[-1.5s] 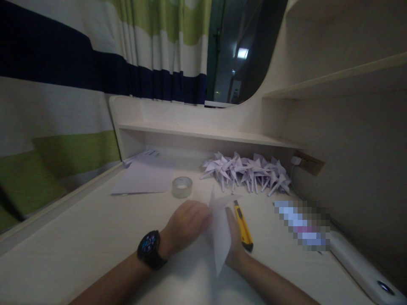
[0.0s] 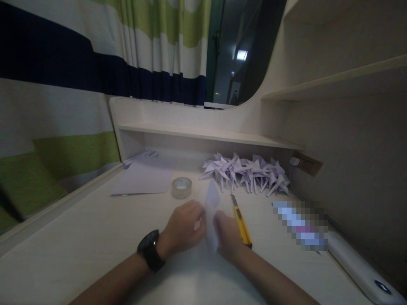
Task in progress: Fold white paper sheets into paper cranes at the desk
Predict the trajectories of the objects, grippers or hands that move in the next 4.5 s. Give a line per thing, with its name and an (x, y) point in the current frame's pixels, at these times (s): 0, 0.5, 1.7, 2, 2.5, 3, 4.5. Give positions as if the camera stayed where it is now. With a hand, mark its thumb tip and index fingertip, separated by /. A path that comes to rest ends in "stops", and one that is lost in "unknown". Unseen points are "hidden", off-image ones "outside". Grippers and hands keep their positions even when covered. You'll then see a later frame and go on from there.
white paper pinwheel: (212, 216) (214, 218) (214, 218) (221, 204) (218, 183) stops
left hand: (202, 218)/(201, 223) (204, 217)/(208, 210) (203, 218)/(206, 206) (205, 216)/(207, 219) (203, 211)/(205, 216) (202, 208)/(203, 215) (207, 212)/(207, 215)
right hand: (214, 222)/(211, 225) (216, 217)/(213, 219) (214, 211)/(213, 211) (226, 197)/(224, 203) (234, 188)/(239, 176) (230, 194)/(229, 191) (218, 203)/(214, 201)

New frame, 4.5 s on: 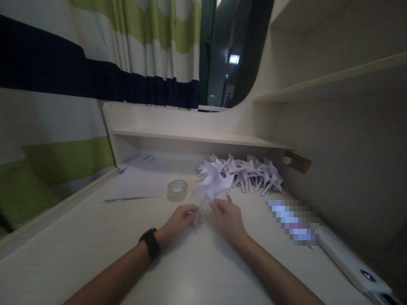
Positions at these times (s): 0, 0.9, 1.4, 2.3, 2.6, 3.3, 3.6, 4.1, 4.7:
white paper pinwheel: (212, 184) (202, 181) (204, 180) (212, 175) (231, 168) (256, 169) stops
left hand: (203, 213)/(203, 216) (202, 213)/(202, 217) (199, 205)/(196, 214) (175, 189)/(178, 197) (191, 203)/(194, 210) (196, 208)/(198, 216) (197, 209)/(198, 218) (198, 209)/(198, 219) (194, 218)/(189, 225)
right hand: (213, 204)/(209, 202) (199, 220)/(201, 227) (202, 218)/(205, 226) (209, 212)/(210, 220) (225, 197)/(226, 203) (251, 193)/(252, 194) (250, 193)/(252, 194) (250, 193)/(252, 196) (249, 191)/(249, 193)

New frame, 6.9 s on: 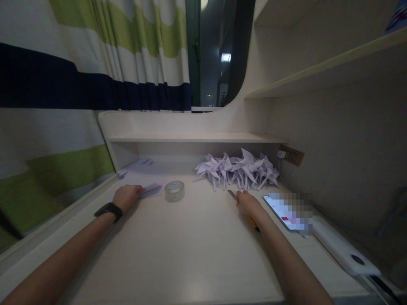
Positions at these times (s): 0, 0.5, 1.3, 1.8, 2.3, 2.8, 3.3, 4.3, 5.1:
white paper sheet: (142, 183) (141, 175) (161, 240) (197, 241) (200, 228) (201, 225) (201, 226) (186, 241) (189, 233)
left hand: (144, 189)/(142, 193) (133, 179)/(130, 181) (215, 250)/(211, 253) (171, 192)/(171, 197) (169, 200)/(169, 208) (168, 198)/(168, 206) (168, 197)/(169, 204) (176, 204)/(172, 213) (177, 204)/(176, 198)
right hand: (239, 201)/(238, 198) (238, 201)/(237, 197) (200, 230)/(199, 225) (222, 199)/(223, 206) (227, 190)/(228, 199) (227, 187)/(231, 197) (230, 200)/(233, 200) (170, 212)/(177, 213) (192, 205)/(201, 193)

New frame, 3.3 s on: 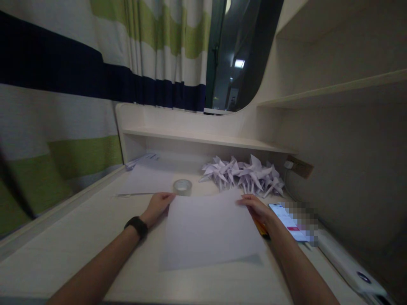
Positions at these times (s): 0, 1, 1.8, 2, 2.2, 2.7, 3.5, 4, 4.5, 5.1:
white paper sheet: (210, 227) (196, 240) (198, 232) (199, 232) stops
left hand: (178, 195)/(177, 202) (186, 202)/(180, 210) (186, 202)/(184, 197) (186, 203)/(183, 197) (186, 204)/(183, 197) (186, 203)/(185, 198) (187, 203)/(186, 199) (187, 202)/(188, 199) stops
right hand: (238, 204)/(241, 204) (179, 209)/(185, 211) (201, 205)/(209, 194) (203, 202)/(208, 195) (204, 202)/(209, 196) (206, 203)/(209, 198) (208, 200)/(211, 199) (208, 200)/(211, 199) (209, 198)/(211, 203) (210, 197)/(212, 205)

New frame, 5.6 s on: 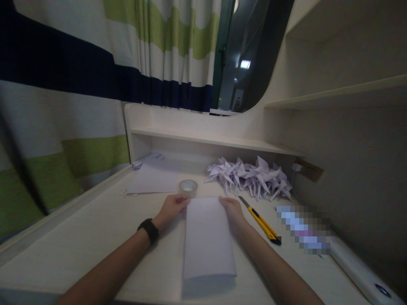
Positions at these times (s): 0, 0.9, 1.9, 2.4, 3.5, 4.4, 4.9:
white paper sheet: (208, 235) (205, 231) (205, 225) (206, 225) (205, 215) (203, 209) (206, 226)

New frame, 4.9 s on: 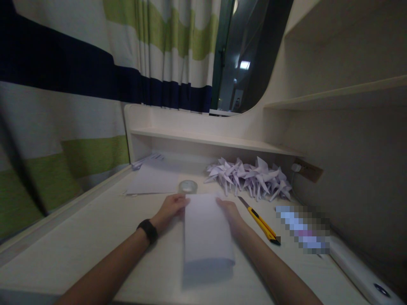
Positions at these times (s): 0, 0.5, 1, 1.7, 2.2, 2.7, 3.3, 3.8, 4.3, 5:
white paper sheet: (206, 226) (207, 229) (209, 230) (209, 234) (208, 237) (208, 236) (207, 236) (203, 228) (201, 232) (202, 231)

